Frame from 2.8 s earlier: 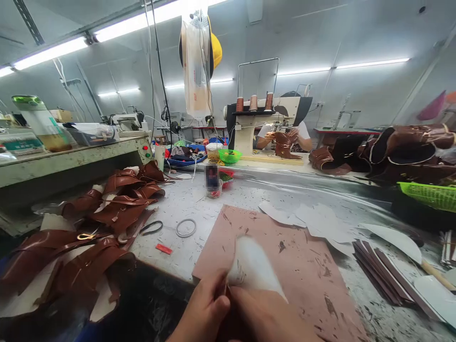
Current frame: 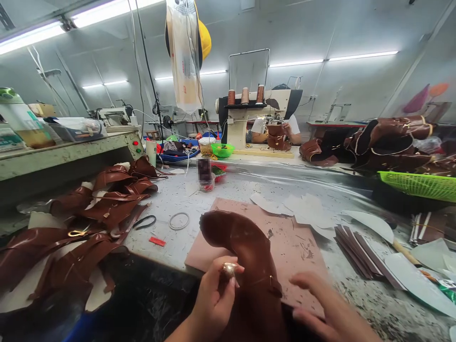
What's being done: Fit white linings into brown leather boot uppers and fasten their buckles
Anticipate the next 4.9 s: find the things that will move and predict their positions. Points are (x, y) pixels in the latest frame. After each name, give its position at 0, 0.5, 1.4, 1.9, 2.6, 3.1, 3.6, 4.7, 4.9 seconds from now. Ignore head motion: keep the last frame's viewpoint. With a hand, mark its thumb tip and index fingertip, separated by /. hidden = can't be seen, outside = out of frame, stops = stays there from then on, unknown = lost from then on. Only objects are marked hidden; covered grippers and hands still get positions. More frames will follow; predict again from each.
brown leather boot upper with gold buckle: (248, 276) (246, 282) (239, 275) (231, 253) (227, 254) (237, 263) (246, 271) (245, 268) (243, 266)
left hand: (233, 276)/(238, 265) (238, 292)/(257, 283) (229, 280)/(242, 273) (236, 281)/(251, 267) (247, 296)/(256, 278) (257, 320)/(255, 322) (262, 308)/(271, 308) (262, 319)/(263, 324) (262, 321)/(260, 324)
right hand: (294, 309)/(287, 287) (290, 305)/(276, 289) (331, 269)/(331, 274) (250, 276)/(241, 277) (255, 291)/(244, 275) (249, 332)/(246, 334) (298, 303)/(282, 293) (273, 340)/(256, 298) (283, 331)/(272, 312)

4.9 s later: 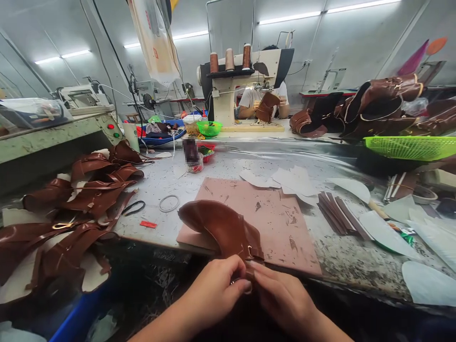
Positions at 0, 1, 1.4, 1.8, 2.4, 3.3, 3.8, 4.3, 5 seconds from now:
brown leather boot upper with gold buckle: (227, 239) (215, 247) (213, 244) (210, 241) (209, 240) (211, 237) (209, 234) (212, 238) (216, 239)
left hand: (244, 282)/(242, 285) (234, 281)/(243, 264) (236, 271)/(246, 261) (233, 265)/(232, 256) (233, 260)/(231, 259) (231, 276)/(230, 270) (231, 274)/(236, 265) (229, 277)/(237, 274) (236, 278)/(239, 285)
right hand: (262, 287)/(251, 274) (249, 268)/(241, 273) (249, 280)/(246, 284) (246, 287)/(237, 284) (240, 276)/(232, 269) (236, 265)/(235, 266) (234, 266)/(245, 270) (240, 260)/(242, 272) (238, 252)/(238, 259)

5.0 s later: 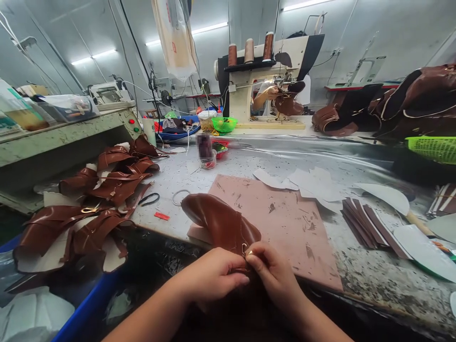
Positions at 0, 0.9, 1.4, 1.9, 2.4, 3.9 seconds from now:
brown leather boot upper with gold buckle: (227, 236) (227, 236) (227, 235) (227, 231) (227, 234) (230, 253)
left hand: (246, 278)/(249, 285) (243, 282)/(247, 283) (246, 278)/(248, 274) (245, 279)/(246, 264) (249, 278)/(253, 282) (232, 258)/(230, 219)
right hand: (249, 252)/(249, 259) (258, 269)/(251, 261) (253, 270)/(252, 269) (248, 255)/(253, 266) (249, 252)/(245, 257) (237, 240)/(237, 231)

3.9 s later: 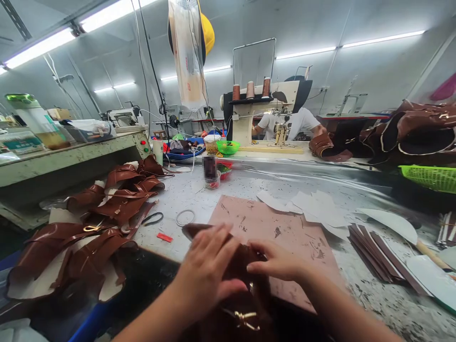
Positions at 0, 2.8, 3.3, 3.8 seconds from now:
brown leather boot upper with gold buckle: (241, 280) hidden hidden (250, 235)
white lining piece: hidden (314, 282) (284, 291) hidden
right hand: (248, 266)/(247, 255) (323, 282)/(319, 276) (291, 275)/(285, 286) unknown

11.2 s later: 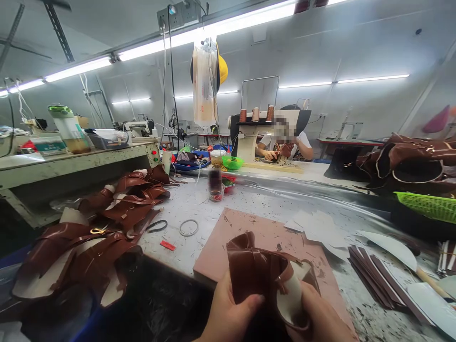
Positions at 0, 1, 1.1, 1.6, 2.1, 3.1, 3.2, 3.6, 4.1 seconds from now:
brown leather boot upper with gold buckle: (265, 280) (266, 247) (258, 243) (249, 252) (250, 253) (254, 249) stops
left hand: (267, 295)/(262, 261) (262, 259)/(270, 243) (261, 260)/(268, 243) (256, 260)/(270, 256) (258, 258)/(272, 257) (255, 267)/(280, 270) (254, 267)/(281, 269) (251, 263)/(279, 263) (258, 269)/(285, 267)
right hand: (284, 309)/(270, 279) (307, 245)/(334, 224) (294, 270)/(318, 242) (281, 282)/(276, 254) (280, 274)/(277, 241) (279, 283)/(274, 259) (281, 282)/(275, 261) (282, 280)/(276, 264) (288, 279)/(279, 258)

